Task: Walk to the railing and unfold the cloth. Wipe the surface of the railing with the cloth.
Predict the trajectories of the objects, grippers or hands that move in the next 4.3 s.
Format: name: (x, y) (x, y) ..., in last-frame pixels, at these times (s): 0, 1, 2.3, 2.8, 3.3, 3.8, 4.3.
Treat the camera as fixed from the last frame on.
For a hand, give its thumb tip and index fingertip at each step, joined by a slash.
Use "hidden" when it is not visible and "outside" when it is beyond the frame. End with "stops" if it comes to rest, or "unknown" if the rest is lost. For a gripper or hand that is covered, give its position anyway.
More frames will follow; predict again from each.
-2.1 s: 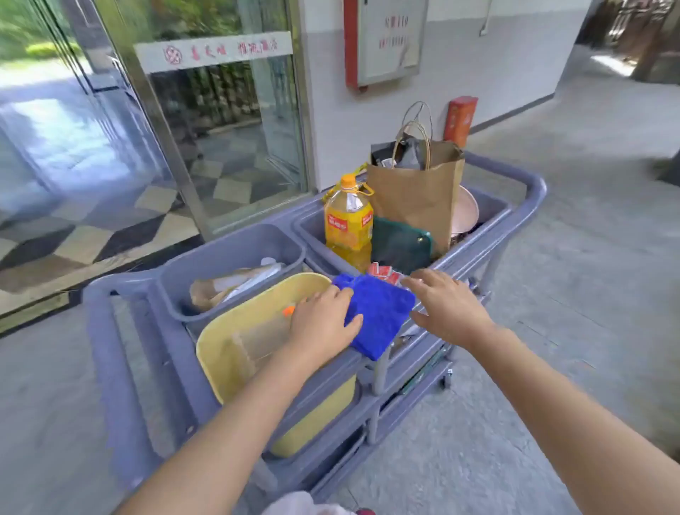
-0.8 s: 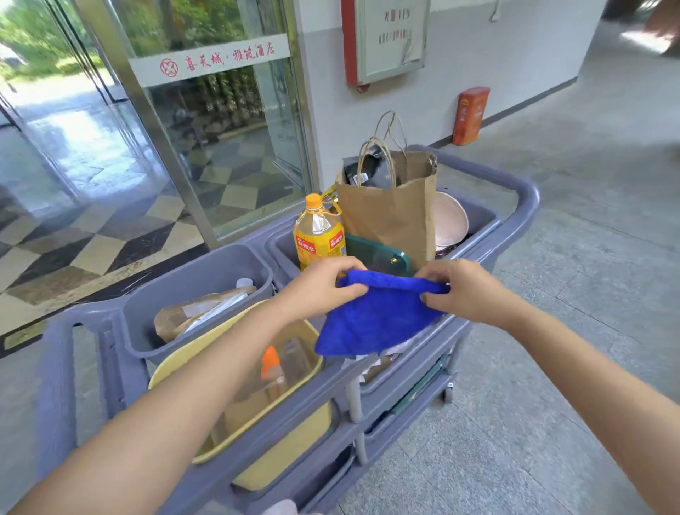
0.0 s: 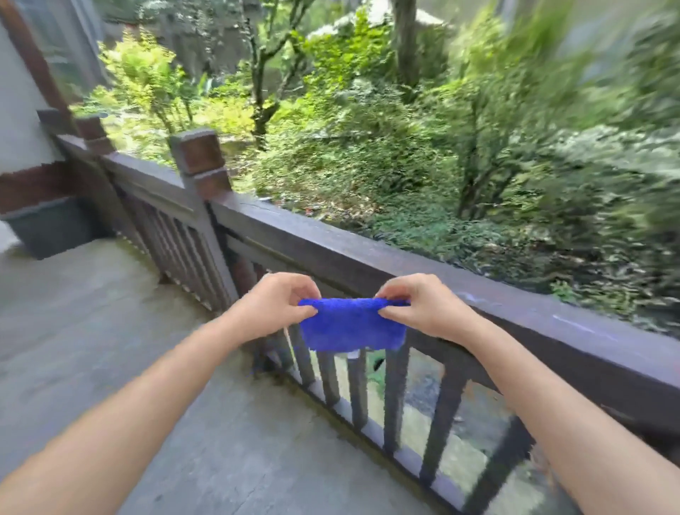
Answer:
blue cloth: (353, 324) (667, 241) (532, 312) (461, 287) (391, 261) (392, 264) (330, 237)
left hand: (308, 311)/(316, 308) (607, 210)/(618, 205) (384, 302)/(398, 277) (353, 287)/(368, 267) (322, 269)/(338, 255) (291, 255)/(305, 240) (262, 239)/(277, 228)
right hand: (386, 311)/(375, 309) outside (508, 299)/(536, 286) (444, 282)/(472, 268) (372, 253)/(398, 242) (378, 259)/(404, 246) (305, 228)/(329, 218)

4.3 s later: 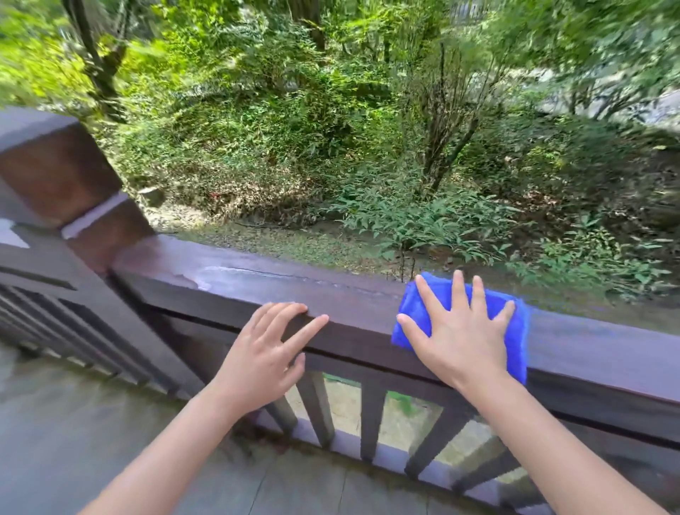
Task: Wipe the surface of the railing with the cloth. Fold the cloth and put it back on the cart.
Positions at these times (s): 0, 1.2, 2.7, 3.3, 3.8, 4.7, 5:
blue cloth: (462, 324) (209, 268) (211, 276) (192, 279) (46, 306) hidden hidden
left hand: (298, 348)/(319, 314) (140, 304)/(145, 254) (203, 289)/(212, 252) (165, 285)/(187, 269) (17, 288)/(29, 278) unknown
right hand: (403, 315)/(421, 274) (158, 270)/(183, 237) (221, 283)/(228, 252) (209, 284)/(210, 274) (72, 274)/(53, 266) unknown

